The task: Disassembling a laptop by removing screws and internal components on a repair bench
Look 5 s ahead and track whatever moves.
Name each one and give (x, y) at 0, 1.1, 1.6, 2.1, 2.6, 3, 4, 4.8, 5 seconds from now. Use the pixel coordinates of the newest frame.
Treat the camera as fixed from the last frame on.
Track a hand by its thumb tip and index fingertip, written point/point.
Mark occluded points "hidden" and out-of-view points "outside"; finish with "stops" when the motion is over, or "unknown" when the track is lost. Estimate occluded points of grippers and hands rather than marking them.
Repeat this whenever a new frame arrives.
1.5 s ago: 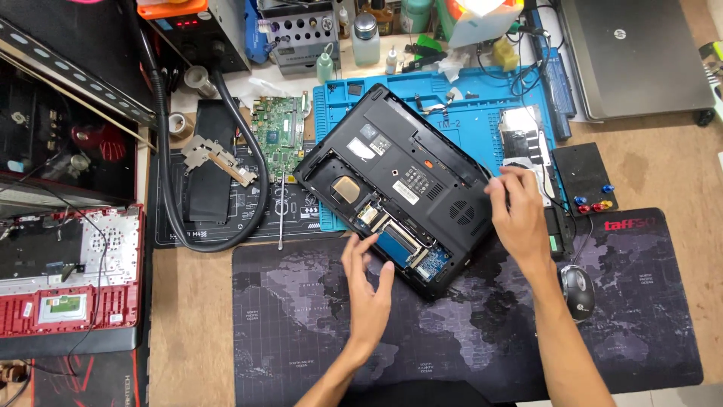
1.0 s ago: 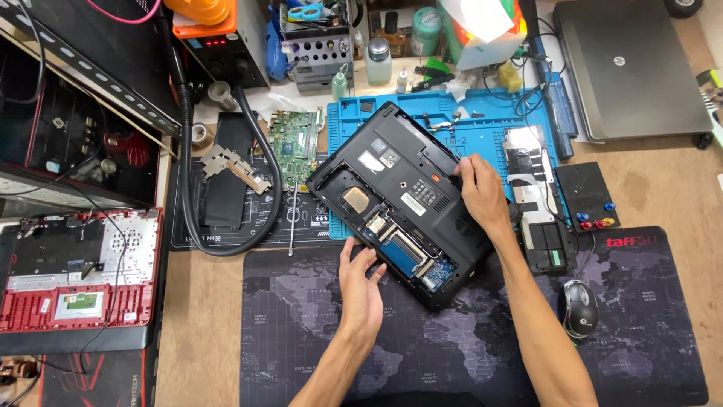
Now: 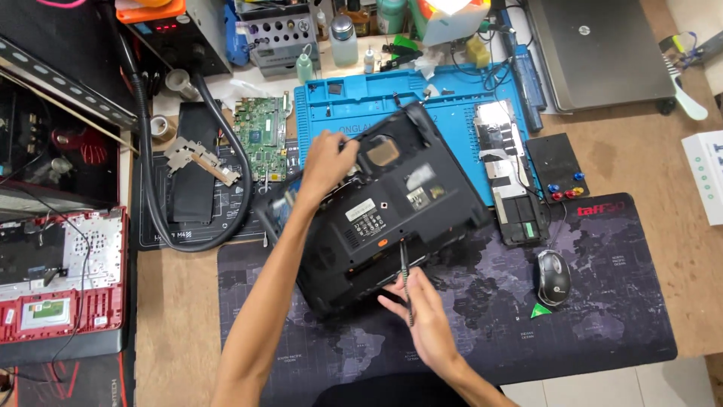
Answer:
black laptop with open underside: (373, 209) (390, 199) stops
dark tweezers: (404, 277) (387, 260) (375, 170) (283, 35) (282, 26) hidden hidden hidden hidden
thin metal pry tool: (267, 210) (267, 210) (267, 210) (267, 210) (267, 210) (267, 210) (267, 210) (268, 197) (269, 193)
left hand: (354, 143)/(350, 159) (322, 141)/(328, 133) (291, 171)/(291, 153) (283, 169)/(289, 155) (283, 168)/(289, 154) (282, 169)/(289, 155) (282, 168)/(291, 155) (273, 188)/(277, 171) (269, 209)/(268, 187)
right hand: (412, 278)/(397, 288) (392, 267)/(386, 281) (364, 179)/(373, 160) (290, 38)/(288, 34) (280, 29)/(279, 30) (269, 26)/(267, 22) (290, 26)/(284, 18) (377, 187)/(377, 180) (378, 185)/(377, 179)

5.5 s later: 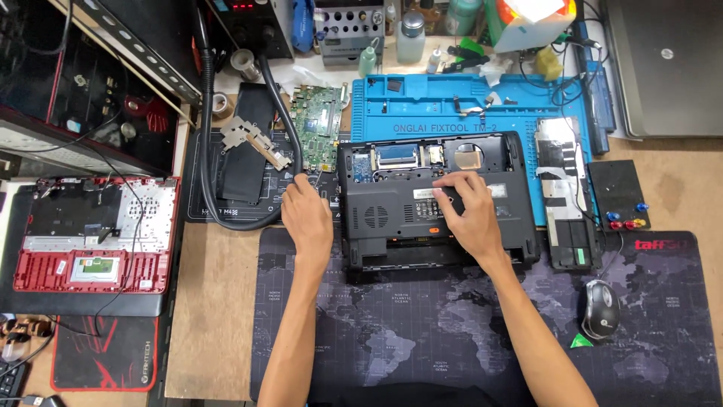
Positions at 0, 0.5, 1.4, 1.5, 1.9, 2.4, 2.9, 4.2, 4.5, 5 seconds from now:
black laptop with open underside: (435, 203) (435, 203) (435, 203) (435, 203) (435, 203) (435, 203) (435, 202) (449, 168) (452, 180) (420, 171)
thin metal pry tool: (356, 188) (406, 192) (362, 49) (356, 39) hidden hidden hidden hidden hidden hidden
left hand: (316, 202)/(306, 183) (382, 204)/(398, 187) (325, 181)/(328, 169) (327, 180)/(329, 170) (330, 179)/(333, 170) (336, 182)/(334, 171) (345, 211)/(338, 195) (386, 168)/(368, 163) (362, 182)/(355, 174) (313, 179)/(323, 191)
right hand: (435, 192)/(434, 187) (421, 192)/(417, 186) (371, 52)/(371, 52) (364, 41)/(362, 40) (352, 33)/(347, 27) (399, 160)/(400, 142) (500, 202)/(529, 182) (530, 204)/(549, 192) (552, 209)/(559, 194) (582, 200)/(548, 178)

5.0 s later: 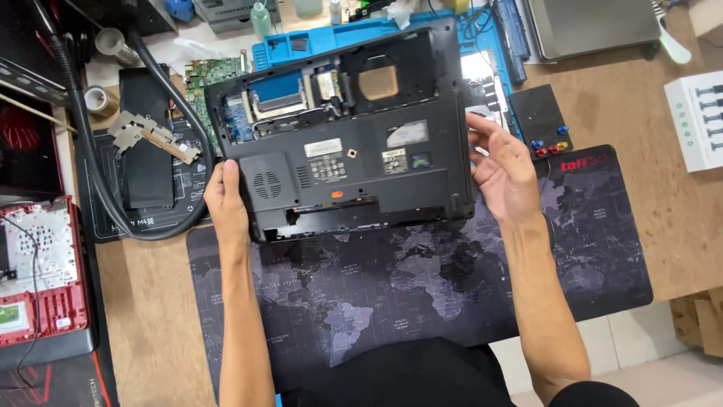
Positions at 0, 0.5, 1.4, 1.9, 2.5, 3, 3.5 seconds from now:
black laptop with open underside: (341, 136) (328, 138) (354, 179) stops
foil-lined black cover panel: (486, 99) (486, 99) (486, 99) (486, 99) (486, 99) (488, 120) (486, 107)
left hand: (227, 167)/(242, 177) (212, 170)/(227, 182) (262, 176)/(253, 180) (275, 177)/(252, 178) (325, 178)/(305, 148) (334, 173)/(321, 150) (331, 174)/(320, 149)
right hand: (497, 135)/(466, 118) (453, 138)/(450, 112) (425, 169)/(449, 156) (424, 159)/(453, 154) (460, 137)/(471, 127) (464, 137)/(479, 112) (509, 118)/(510, 102)

